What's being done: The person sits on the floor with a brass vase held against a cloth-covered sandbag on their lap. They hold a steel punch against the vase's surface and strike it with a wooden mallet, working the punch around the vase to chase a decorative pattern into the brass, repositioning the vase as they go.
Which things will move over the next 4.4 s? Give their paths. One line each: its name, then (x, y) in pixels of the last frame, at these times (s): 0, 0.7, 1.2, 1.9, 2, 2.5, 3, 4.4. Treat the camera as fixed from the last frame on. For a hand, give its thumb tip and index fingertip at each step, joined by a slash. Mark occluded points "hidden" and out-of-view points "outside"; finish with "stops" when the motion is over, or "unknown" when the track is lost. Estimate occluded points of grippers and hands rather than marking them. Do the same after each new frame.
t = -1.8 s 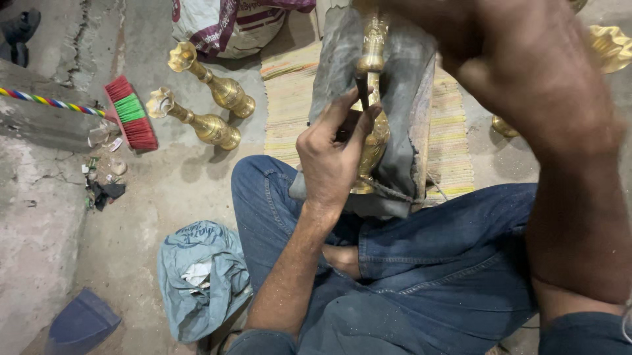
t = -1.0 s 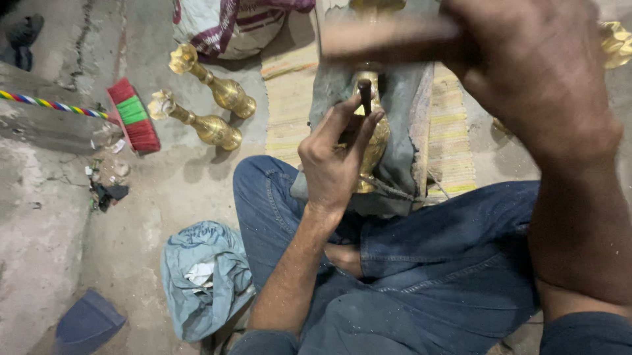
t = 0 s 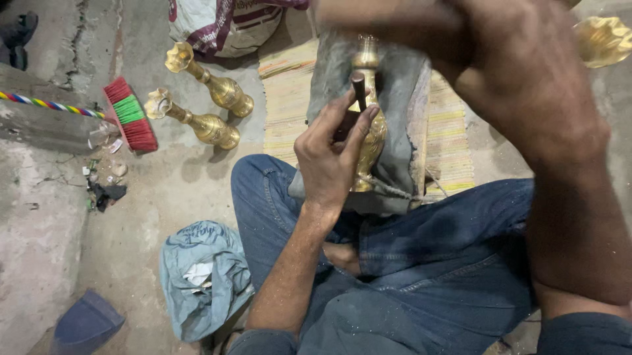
wooden mallet bar: (454, 25) (455, 26) (454, 35) (452, 39) (467, 50) (457, 35) (452, 49) (445, 40)
right hand: (452, 41)/(464, 31) (438, 48)/(449, 22) (446, 47)/(453, 40) (448, 52)/(456, 40) (447, 51)/(459, 38) (437, 51)/(448, 14) (431, 57)/(443, 33) (445, 45)/(452, 31)

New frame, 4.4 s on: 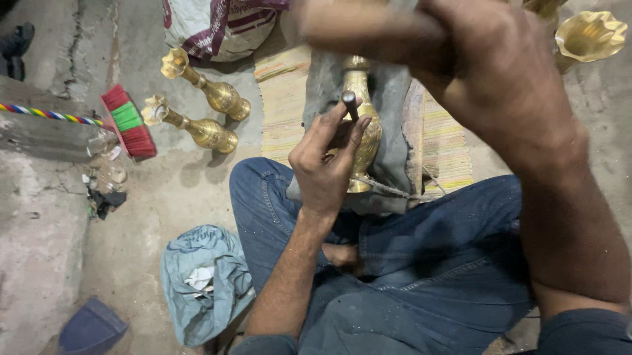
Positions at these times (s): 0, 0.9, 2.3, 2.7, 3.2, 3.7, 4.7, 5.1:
wooden mallet bar: (434, 41) (422, 62) (462, 69) (441, 76) (461, 77) (465, 81) (440, 81) (455, 80)
steel punch: (352, 108) (351, 117) (354, 126) stops
left hand: (365, 126)/(350, 101) (362, 129)/(345, 107) (363, 134)/(350, 114) (360, 135)/(347, 110) (361, 136)/(347, 114) (363, 135)/(349, 115) (361, 135)/(346, 115) (363, 137)/(346, 126)
right hand: (435, 46)/(442, 33) (403, 66)/(418, 48) (447, 67)/(447, 52) (440, 75)/(443, 60) (453, 75)/(453, 62) (448, 75)/(451, 63) (419, 75)/(429, 58) (435, 66)/(436, 56)

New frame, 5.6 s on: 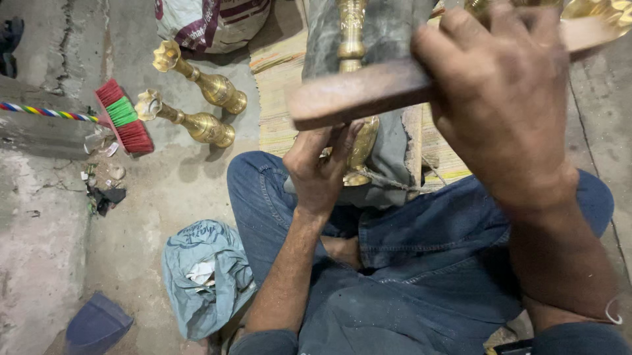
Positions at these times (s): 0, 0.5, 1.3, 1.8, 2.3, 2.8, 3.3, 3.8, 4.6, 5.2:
wooden mallet bar: (449, 73) (427, 74) (445, 70) (454, 71) (435, 65) (424, 67) (382, 85) (360, 83) (416, 55) (424, 53)
steel punch: (346, 124) (344, 117) (350, 125) (347, 120) (346, 117) (348, 122) (291, 64) (285, 68) (356, 126) hidden
engraved brass vase: (362, 120) (362, 120) (362, 120) (362, 120) (362, 120) (362, 120) (345, 91) (336, 102) (327, 98) (327, 98)
left hand: (356, 128)/(344, 108) (358, 128)/(343, 114) (356, 131)/(343, 111) (359, 129)/(344, 109) (359, 130)/(344, 110) (359, 133)/(346, 110) (293, 59)/(287, 45) (299, 75)/(293, 61) (360, 141)/(353, 116) (355, 138)/(350, 122)
right hand: (428, 60)/(428, 48) (411, 74)/(421, 52) (420, 63)/(421, 46) (440, 56)/(432, 50) (432, 47)/(434, 46) (414, 70)/(418, 39) (363, 116)/(370, 74) (343, 126)/(370, 77) (401, 60)/(408, 26) (420, 51)/(430, 32)

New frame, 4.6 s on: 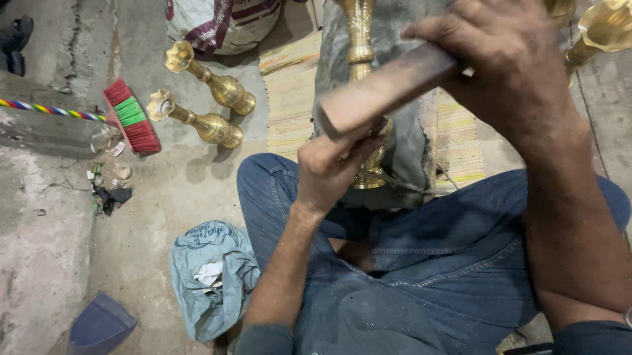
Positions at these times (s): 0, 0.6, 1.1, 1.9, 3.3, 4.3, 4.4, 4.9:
wooden mallet bar: (439, 61) (450, 60) (440, 88) (447, 82) (461, 68) (450, 68) (454, 69) (455, 58)
right hand: (424, 65)/(434, 33) (445, 58)/(458, 40) (445, 79)/(447, 70) (425, 80)/(449, 54) (446, 89)/(458, 70) (446, 75)/(459, 64) (452, 80)/(463, 67) (431, 78)/(443, 51)

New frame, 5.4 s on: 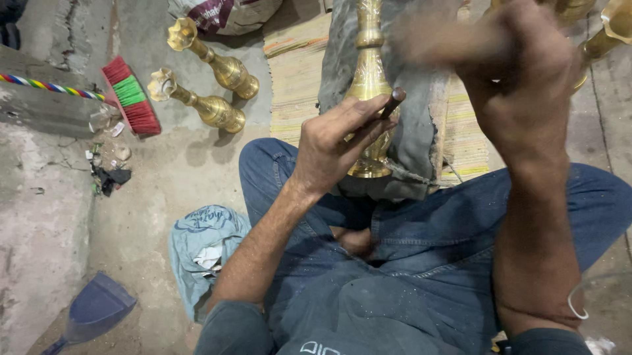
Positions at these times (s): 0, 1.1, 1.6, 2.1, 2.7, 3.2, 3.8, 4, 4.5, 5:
wooden mallet bar: (474, 47) (496, 40) (474, 62) (501, 48) (471, 67) (467, 61) (454, 59) (471, 52) (462, 69) (451, 79)
steel punch: (391, 105) (389, 109) (377, 111) (379, 108) (382, 105) (384, 101) (386, 102) (385, 103) (382, 106) (376, 116)
right hand: (450, 57)/(477, 44) (454, 71)/(473, 65) (492, 66)/(486, 52) (457, 67)/(481, 44) (460, 71)/(475, 51) (453, 72)/(465, 50) (452, 70)/(464, 43) (465, 74)/(470, 63) (467, 73)/(479, 62) (455, 70)/(463, 56)

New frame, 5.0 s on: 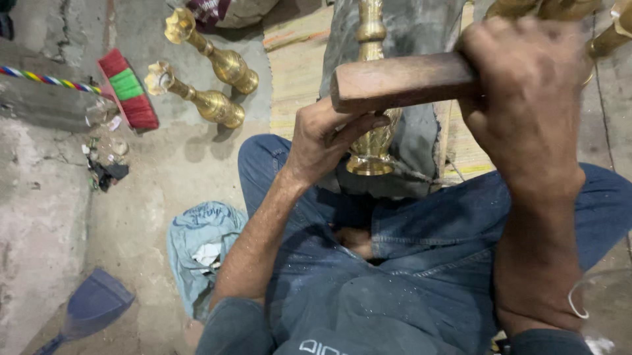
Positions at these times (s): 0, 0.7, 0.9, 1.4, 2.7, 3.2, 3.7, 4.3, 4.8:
wooden mallet bar: (459, 75) (460, 69) (455, 80) (398, 69) (482, 64) (461, 69) (480, 65) (451, 69) (474, 69)
steel punch: (380, 112) (384, 106) (361, 85) (304, 34) hidden (382, 124) (382, 123) (382, 121) hidden
engraved brass vase: (371, 55) (371, 55) (371, 55) (371, 86) (387, 62) stops
left hand: (380, 124)/(384, 100) (374, 129)/(379, 105) (366, 131)/(371, 114) (309, 43)/(302, 18) (383, 136)/(374, 127) (385, 129)/(381, 110) (386, 131)/(379, 116) (387, 128)/(381, 107) (385, 131)/(379, 114)
right hand: (463, 65)/(473, 51) (487, 83)/(485, 72) (475, 73)/(470, 69) (378, 115)/(396, 51) (468, 70)/(476, 45) (482, 65)/(490, 60) (467, 65)/(479, 51) (455, 71)/(462, 58) (450, 58)/(462, 48)

